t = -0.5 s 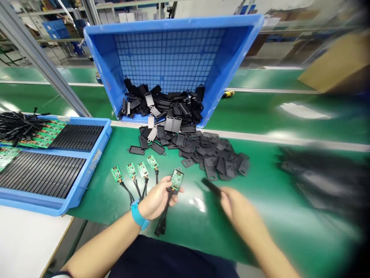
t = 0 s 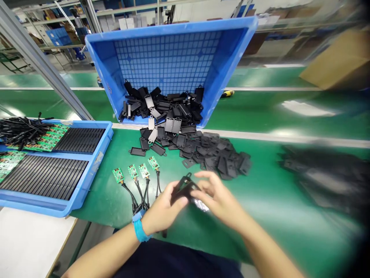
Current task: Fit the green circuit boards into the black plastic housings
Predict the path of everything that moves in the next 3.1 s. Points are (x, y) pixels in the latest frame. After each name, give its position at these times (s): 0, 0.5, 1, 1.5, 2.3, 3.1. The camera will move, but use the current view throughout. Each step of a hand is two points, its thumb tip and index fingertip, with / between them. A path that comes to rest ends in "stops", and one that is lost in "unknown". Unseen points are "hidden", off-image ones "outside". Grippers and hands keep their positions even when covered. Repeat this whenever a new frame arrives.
green circuit board with cables: (154, 163) (154, 163) (154, 163) (154, 163) (157, 170) (157, 174)
black plastic housing: (138, 152) (138, 152) (138, 152) (140, 152) (151, 170) (156, 174)
left hand: (186, 199)/(186, 183) (186, 200)/(187, 184) (190, 202)/(187, 180) (134, 150)/(129, 150) (145, 168)/(152, 160) (156, 168)/(154, 164)
right hand: (194, 190)/(194, 177) (193, 189)/(194, 178) (193, 187)/(186, 184) (183, 174)/(185, 178) (161, 181)/(165, 179) (163, 182)/(165, 189)

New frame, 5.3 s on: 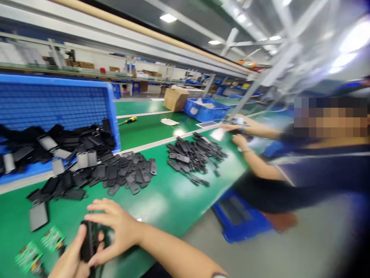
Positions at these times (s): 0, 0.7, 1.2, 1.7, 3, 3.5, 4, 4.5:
black plastic housing: (87, 241) (90, 230) (98, 236) hidden hidden hidden hidden hidden
black plastic housing lid: (91, 239) (91, 227) (99, 233) hidden hidden hidden hidden hidden
green circuit board with cables: (53, 239) (53, 239) (53, 239) (53, 239) (49, 237) (50, 240) (52, 245) (33, 256)
black plastic housing: (39, 215) (39, 215) (39, 215) hidden (42, 242) (44, 244) (44, 249) (23, 261)
right hand: (92, 265)/(88, 218) (96, 230)/(98, 233) (100, 234)/(97, 234) (99, 212)/(105, 215) (57, 249)/(69, 243) (60, 251)/(58, 260) (59, 256)/(62, 271) (58, 248)/(62, 254)

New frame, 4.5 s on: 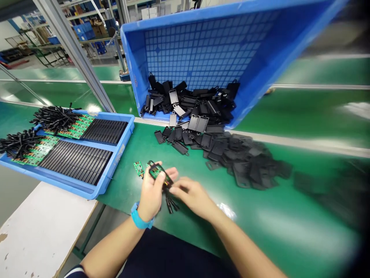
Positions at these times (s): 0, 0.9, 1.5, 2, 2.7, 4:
black plastic housing: (161, 175) (188, 182) (199, 192) hidden hidden hidden
black plastic housing lid: hidden (190, 178) (201, 189) hidden hidden hidden
green circuit board with cables: (152, 168) (152, 168) (152, 168) (152, 168) (168, 168) (170, 178)
black plastic housing: (159, 137) (159, 137) (159, 137) (158, 137) (165, 168) (170, 178)
left hand: (161, 171)/(158, 163) (191, 180)/(194, 174) (210, 205)/(195, 174) (153, 130)/(151, 130) (162, 168)/(165, 161) (171, 174)/(170, 171)
right hand: (175, 183)/(174, 188) (193, 191)/(191, 167) (209, 191)/(201, 194) (200, 177)/(197, 177) (177, 182)/(179, 183) (179, 184)/(178, 190)

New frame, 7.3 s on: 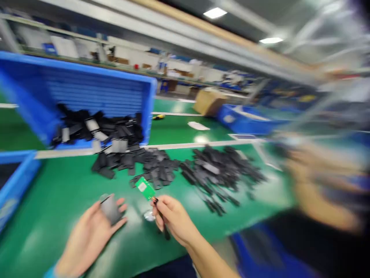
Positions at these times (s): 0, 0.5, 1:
green circuit board with cables: (145, 188) (111, 207) (108, 208)
right hand: (157, 198)/(154, 207) (131, 223)/(129, 218) (125, 224)/(126, 222)

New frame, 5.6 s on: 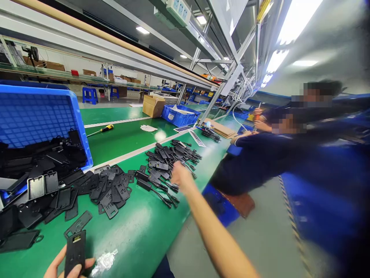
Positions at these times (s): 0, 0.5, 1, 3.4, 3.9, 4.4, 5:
right hand: (175, 166)/(172, 168) (81, 263)/(80, 262) (84, 261)/(82, 269) unknown

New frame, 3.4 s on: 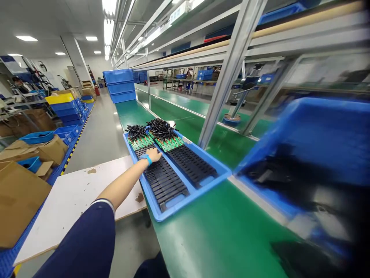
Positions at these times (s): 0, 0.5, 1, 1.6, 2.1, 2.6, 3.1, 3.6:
strip of five green circuit boards: (172, 144) (170, 141) (205, 232) outside outside outside outside outside
left hand: (162, 153)/(160, 150) (169, 142)/(165, 140) (251, 223)/(248, 217) (272, 274)/outside outside outside outside outside

